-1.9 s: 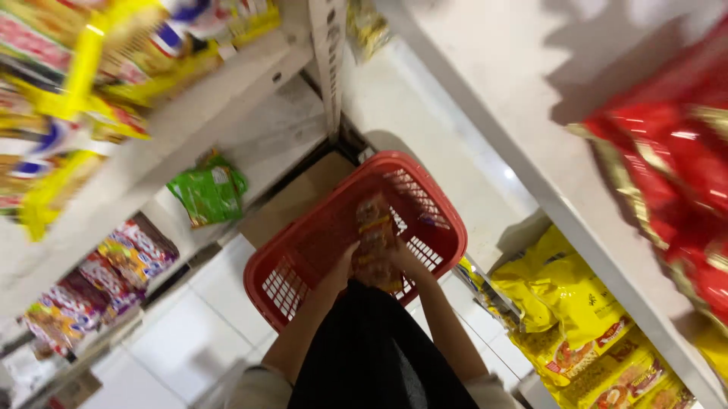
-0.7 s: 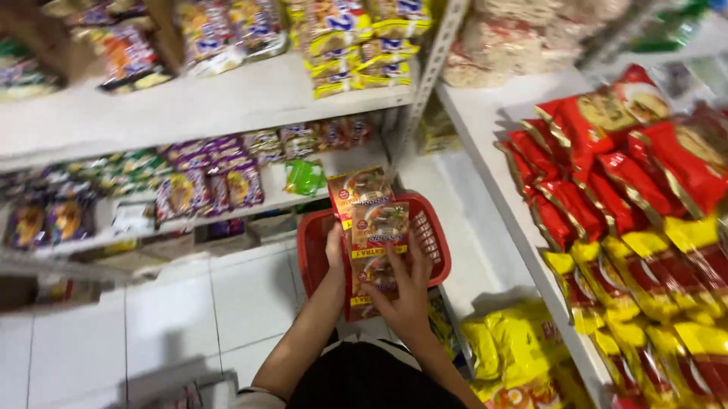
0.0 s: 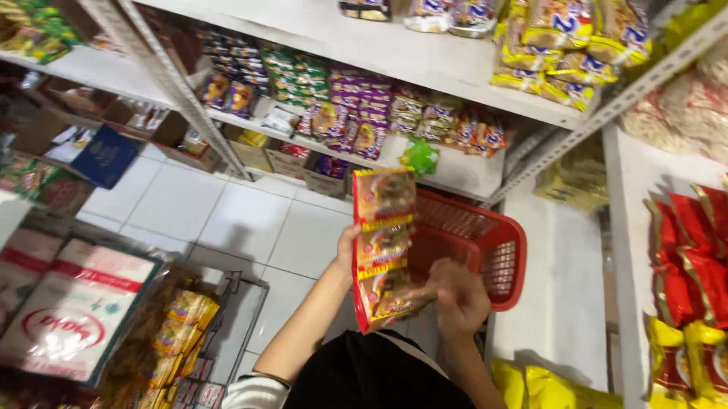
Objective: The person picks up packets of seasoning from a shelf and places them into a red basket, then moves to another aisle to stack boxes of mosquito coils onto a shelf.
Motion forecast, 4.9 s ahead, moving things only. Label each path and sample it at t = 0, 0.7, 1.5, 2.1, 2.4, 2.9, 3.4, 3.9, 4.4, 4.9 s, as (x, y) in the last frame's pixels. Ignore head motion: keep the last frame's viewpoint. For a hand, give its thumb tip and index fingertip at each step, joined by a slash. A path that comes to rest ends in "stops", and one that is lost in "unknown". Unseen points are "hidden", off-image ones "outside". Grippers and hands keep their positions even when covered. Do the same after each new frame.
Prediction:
bunch of red and yellow Sedaap seasoning packet strips: (383, 247) (143, 374) outside outside outside outside outside outside hidden hidden
left hand: (358, 223)/(392, 210) (161, 351)/(161, 310) outside outside outside unknown
right hand: (435, 279)/(435, 267) outside/(151, 353) outside outside outside outside outside outside outside outside

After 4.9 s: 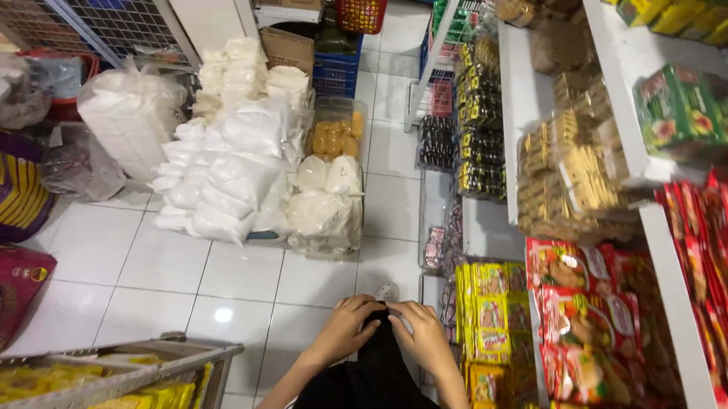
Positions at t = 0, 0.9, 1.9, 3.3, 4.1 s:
left hand: (377, 326)/(383, 308) (454, 137)/(449, 121) outside outside outside
right hand: (393, 320)/(391, 304) (463, 142)/(467, 124) outside outside outside

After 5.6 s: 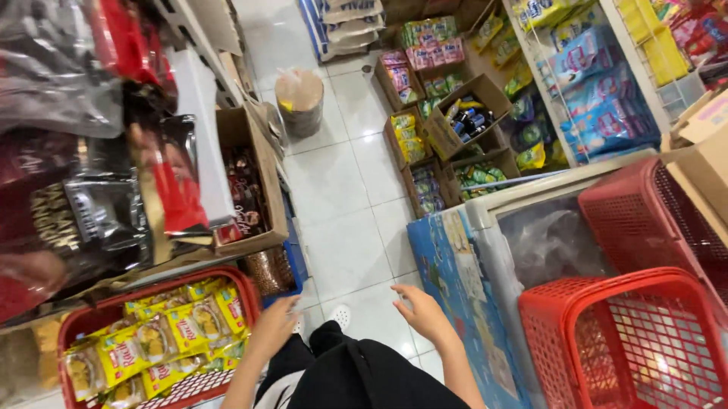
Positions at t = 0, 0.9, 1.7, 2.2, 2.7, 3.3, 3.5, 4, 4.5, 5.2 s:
left hand: (298, 315)/(298, 298) (338, 219)/(340, 211) outside outside outside outside outside outside outside outside
right hand: (394, 303)/(394, 287) (412, 192)/(408, 179) outside outside outside outside outside outside outside outside

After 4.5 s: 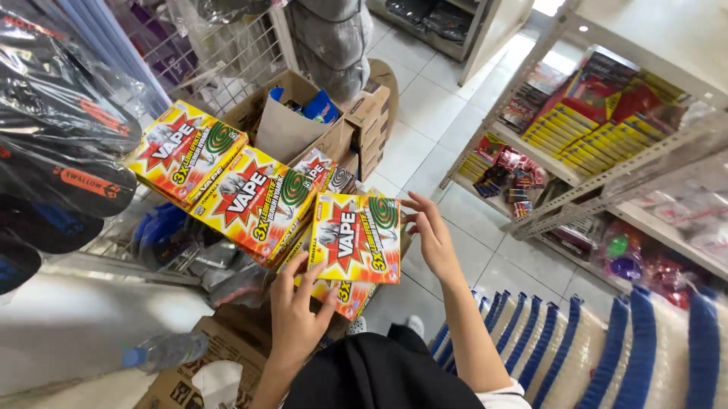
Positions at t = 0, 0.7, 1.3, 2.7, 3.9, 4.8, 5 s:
yellow Vape mosquito coil box: (356, 236) (404, 217) (498, 141) outside outside outside outside
left hand: (335, 289)/(324, 262) (414, 263)/(340, 241) (469, 167)/(456, 154) outside outside outside (556, 35)/(560, 17)
right hand: (420, 215)/(411, 196) (452, 185)/(434, 177) (497, 177)/(487, 137) outside outside outside (587, 12)/outside

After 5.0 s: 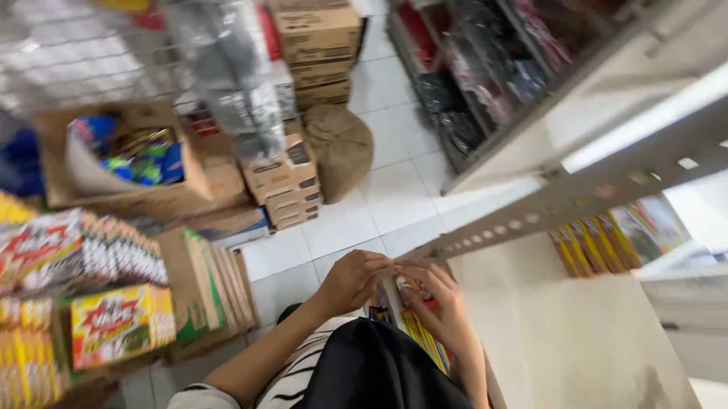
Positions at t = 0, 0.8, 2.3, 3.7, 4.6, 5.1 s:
yellow Vape mosquito coil box: (114, 325) (105, 329) (177, 313) (628, 341) (674, 218) (677, 224)
left hand: (378, 277)/(388, 262) (95, 376)/(60, 366) (152, 349)/(156, 312) (557, 326)/(573, 281) (596, 239)/(619, 189) (577, 238)/(614, 196)
right hand: (409, 285)/(405, 261) (158, 340)/(149, 317) (68, 399)/(57, 344) (575, 384)/(635, 381) (642, 249)/(688, 256) (655, 261)/(699, 260)

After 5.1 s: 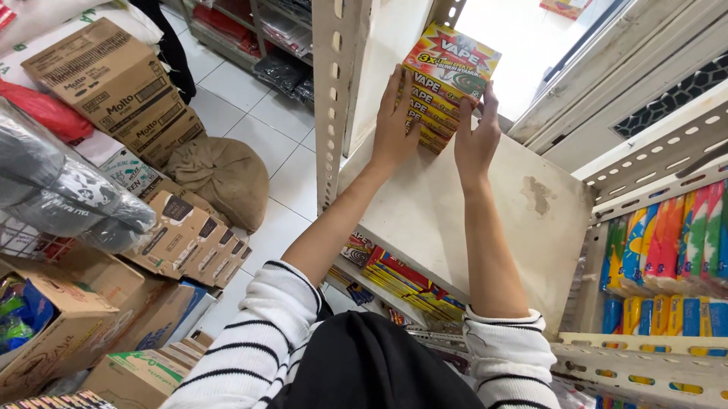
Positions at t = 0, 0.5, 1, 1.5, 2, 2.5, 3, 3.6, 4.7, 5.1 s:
yellow Vape mosquito coil box: outside outside outside outside outside outside (244, 364) (413, 241) (456, 49) (458, 41)
left hand: (414, 122)/(407, 70) (408, 188)/(409, 138) (186, 377)/(182, 356) outside outside outside (211, 405)/(211, 372) (363, 255)/(366, 215) (408, 102)/(409, 57) (417, 107)/(412, 53)
right hand: (465, 101)/(490, 80) (460, 100)/(511, 75) (266, 286)/(264, 267) outside outside outside outside/(187, 364) (404, 305)/(438, 265) (462, 99)/(475, 95) (449, 110)/(479, 86)

